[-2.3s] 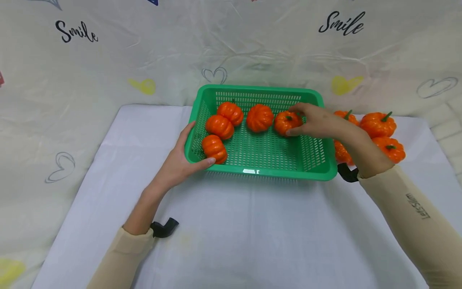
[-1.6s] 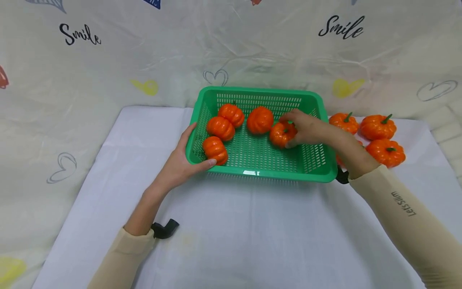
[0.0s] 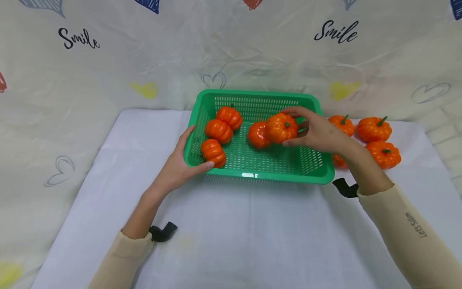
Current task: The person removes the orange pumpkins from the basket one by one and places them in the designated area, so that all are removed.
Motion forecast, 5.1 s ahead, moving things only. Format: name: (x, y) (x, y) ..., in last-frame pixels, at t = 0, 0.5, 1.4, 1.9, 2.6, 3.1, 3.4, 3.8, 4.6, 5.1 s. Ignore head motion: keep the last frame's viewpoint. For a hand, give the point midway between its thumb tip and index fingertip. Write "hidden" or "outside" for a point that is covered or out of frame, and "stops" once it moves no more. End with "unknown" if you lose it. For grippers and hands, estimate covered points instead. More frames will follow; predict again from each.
orange toy pumpkin: (282, 128) (289, 126) (306, 125) (331, 125) (364, 135) (386, 145) (397, 157) (401, 166) (400, 180) (395, 187)
right hand: (289, 127) (295, 124) (312, 124) (336, 126) (365, 139) (386, 149) (399, 156) (409, 166) (416, 179) (408, 185)

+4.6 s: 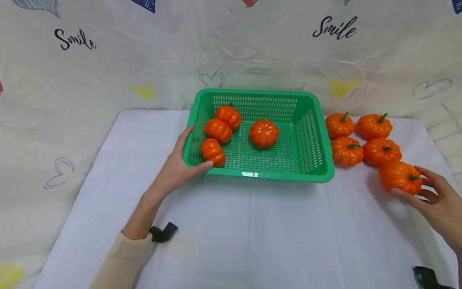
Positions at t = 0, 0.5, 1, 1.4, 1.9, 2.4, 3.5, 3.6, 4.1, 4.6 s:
orange toy pumpkin: (400, 178) (395, 186) (394, 185) (393, 184) (390, 187) stops
right hand: (417, 176) (409, 183) (410, 182) (411, 181) (432, 173) (425, 154) (364, 140) (360, 140) (335, 135) (312, 133)

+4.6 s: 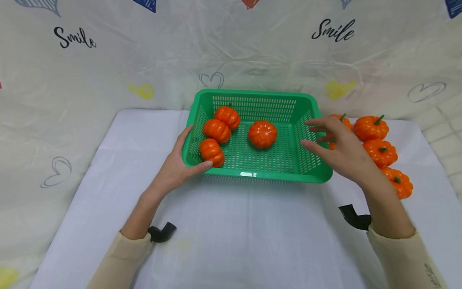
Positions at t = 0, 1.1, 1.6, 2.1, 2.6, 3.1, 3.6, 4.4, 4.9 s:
orange toy pumpkin: (262, 135) (262, 135) (262, 134) (261, 134) (262, 140) (265, 144) (267, 143) (275, 140) (274, 136)
right hand: (311, 133) (283, 134) (272, 135) (265, 135) (265, 143) (265, 142) (268, 141) (280, 138) (278, 130)

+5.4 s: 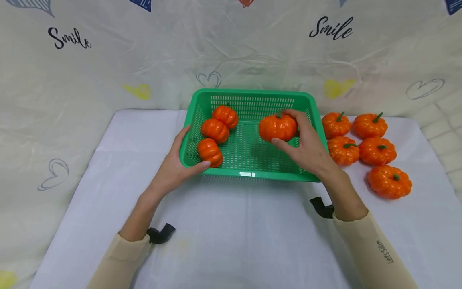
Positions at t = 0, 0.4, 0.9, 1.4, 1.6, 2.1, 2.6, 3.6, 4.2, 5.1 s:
orange toy pumpkin: (278, 128) (280, 130) (285, 127) (300, 130) (307, 132) (325, 137) (346, 144) (364, 162) (353, 178) (350, 182)
right hand: (285, 125) (289, 129) (295, 123) (310, 125) (319, 127) (340, 133) (360, 142) (376, 160) (363, 176) (358, 179)

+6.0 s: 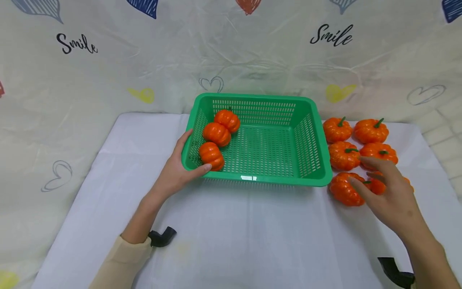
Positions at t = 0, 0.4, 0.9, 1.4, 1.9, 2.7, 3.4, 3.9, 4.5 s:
orange toy pumpkin: (212, 156) (212, 156) (212, 156) (212, 156) (212, 156) (219, 157) (222, 135) (221, 136) (228, 137)
left hand: (206, 146) (206, 145) (207, 146) (212, 142) (223, 147) (230, 156) (228, 126) (225, 121) (228, 121)
right hand: (361, 169) (334, 166) (325, 166) stops

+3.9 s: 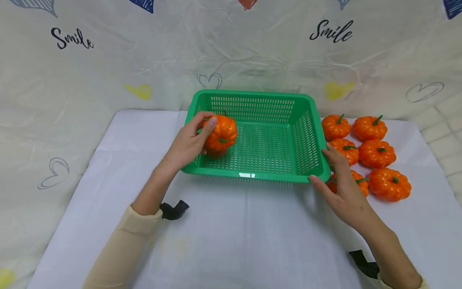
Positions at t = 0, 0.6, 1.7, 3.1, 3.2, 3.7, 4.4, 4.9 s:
orange toy pumpkin: (219, 133) (227, 134) (197, 111) (166, 119) (167, 120) (169, 125) stops
left hand: (224, 118) (226, 118) (205, 110) (169, 118) (169, 120) (173, 125) (169, 123) (164, 116)

